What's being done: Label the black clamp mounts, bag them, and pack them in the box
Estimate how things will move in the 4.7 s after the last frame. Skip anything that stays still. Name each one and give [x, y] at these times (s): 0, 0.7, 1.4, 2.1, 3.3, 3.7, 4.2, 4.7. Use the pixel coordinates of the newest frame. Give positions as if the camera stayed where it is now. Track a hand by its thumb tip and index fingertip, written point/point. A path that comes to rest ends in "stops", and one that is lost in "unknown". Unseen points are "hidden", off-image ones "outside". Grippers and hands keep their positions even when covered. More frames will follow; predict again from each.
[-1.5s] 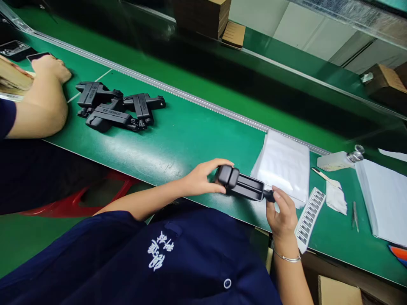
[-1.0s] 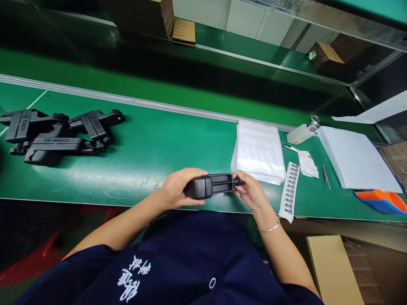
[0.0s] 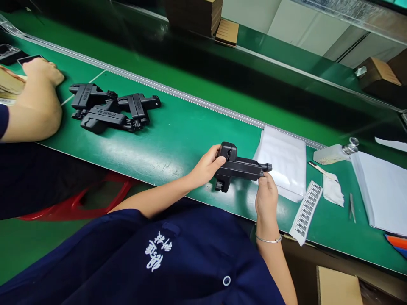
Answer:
black clamp mount: [238, 169] [233, 160] [243, 180] [233, 175] [232, 170] [232, 170] [224, 168] [227, 176]
strip of barcode labels: [306, 212] [306, 212] [306, 212] [306, 212] [311, 222] [308, 212] [308, 208] [308, 208]
small barcode label: hidden hidden hidden hidden [305, 233] [311, 241] [274, 195] [232, 180]
left hand: [225, 161]/[229, 151] [217, 140]/[224, 147] [241, 171]/[247, 152] [222, 154]/[231, 167] [306, 238]/[308, 231] [296, 241]/[306, 224] [220, 156]/[225, 149] [221, 171]/[228, 161]
right hand: [262, 176]/[256, 173] [251, 188]/[258, 171] [259, 180]/[246, 175] [247, 184]/[253, 178] [311, 245]/[311, 240] [317, 250]/[314, 246] [283, 196]/[279, 200] [238, 175]/[239, 182]

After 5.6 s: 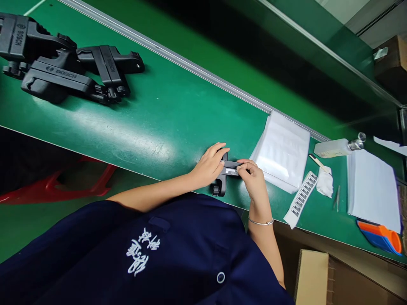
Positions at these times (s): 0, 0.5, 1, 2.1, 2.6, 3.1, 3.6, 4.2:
left hand: [221, 161]/[230, 151] [222, 162]/[230, 151] [221, 162]/[229, 149] [219, 174]/[229, 161] unknown
right hand: [238, 167]/[238, 173] [238, 167]/[238, 173] [237, 167]/[238, 173] [237, 167]/[238, 173] [237, 167]/[237, 173] [237, 167]/[238, 173] [237, 167]/[238, 173] [244, 175]/[245, 159]

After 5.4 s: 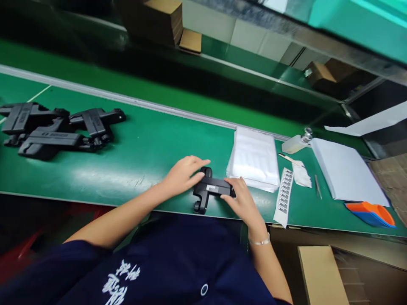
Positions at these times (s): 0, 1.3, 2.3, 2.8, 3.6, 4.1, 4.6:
black clamp mount: [211, 187] [265, 183] [233, 179] [240, 180] [241, 187] hidden hidden
small barcode label: [213, 189] [269, 190] [236, 185] [242, 188] hidden hidden hidden
clear plastic bag: hidden [220, 148] [210, 155] [207, 154] stops
left hand: [203, 172]/[210, 163] [200, 172]/[197, 176] [209, 162]/[214, 153] [199, 188]/[206, 178] unknown
right hand: [223, 194]/[224, 180] [272, 201]/[287, 189] [244, 195]/[253, 179] [250, 198]/[262, 181] [260, 188]/[256, 181] unknown

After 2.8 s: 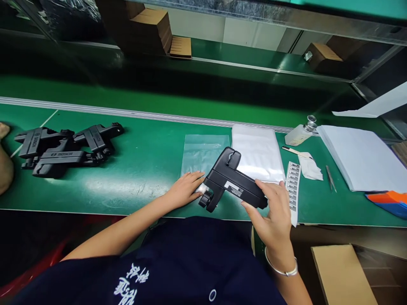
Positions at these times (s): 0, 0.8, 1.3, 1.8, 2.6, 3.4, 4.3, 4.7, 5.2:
black clamp mount: [231, 180] [233, 187] hidden hidden [194, 183] [268, 239] [358, 265] hidden hidden
clear plastic bag: [203, 157] [203, 153] [203, 151] [203, 154] [202, 183] [277, 234] [361, 264] hidden hidden
right hand: [245, 199]/[254, 180] [255, 187]/[252, 180] unknown

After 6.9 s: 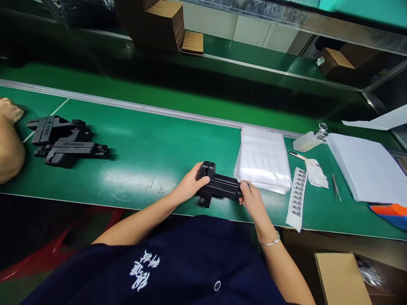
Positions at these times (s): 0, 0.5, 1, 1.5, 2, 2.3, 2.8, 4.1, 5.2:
black clamp mount: [218, 186] [221, 187] [229, 185] [223, 188] [225, 188] [222, 192] [226, 186] [223, 176] [216, 160]
left hand: [211, 176]/[209, 166] [211, 183]/[210, 167] [218, 195]/[216, 163] [214, 203]/[214, 163] [215, 191]/[215, 165] [209, 182]/[211, 165] [214, 193]/[206, 166] [211, 164]/[215, 158] [197, 143]/[208, 152]
right hand: [243, 180]/[237, 188] [249, 181]/[244, 188] [245, 195]/[248, 177] [240, 198]/[246, 177] [252, 203]/[254, 177] [258, 202]/[255, 192] [261, 189]/[252, 188] [255, 177]/[249, 177] [233, 198]/[238, 178]

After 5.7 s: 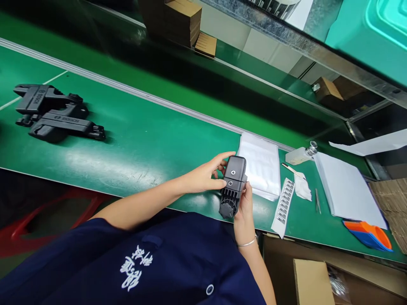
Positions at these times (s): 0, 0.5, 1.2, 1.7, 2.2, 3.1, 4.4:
black clamp mount: [233, 184] [232, 182] [225, 180] [208, 179] [212, 171] [212, 171] [204, 180]
strip of barcode labels: [283, 207] [283, 207] [283, 207] [283, 207] [284, 207] [296, 217] [272, 203]
small barcode label: hidden hidden hidden hidden hidden [283, 224] [210, 181]
left hand: [227, 186]/[236, 154] [221, 191]/[230, 156] [208, 164]/[218, 172] [210, 158]/[217, 164] [222, 162]/[220, 154] [285, 225]/[280, 220] [200, 174]/[205, 164]
right hand: [246, 179]/[234, 177] [252, 188]/[248, 180] [243, 185]/[245, 184] [233, 198]/[238, 180] [283, 230]/[287, 229] [288, 232]/[284, 227] [216, 177]/[216, 184]

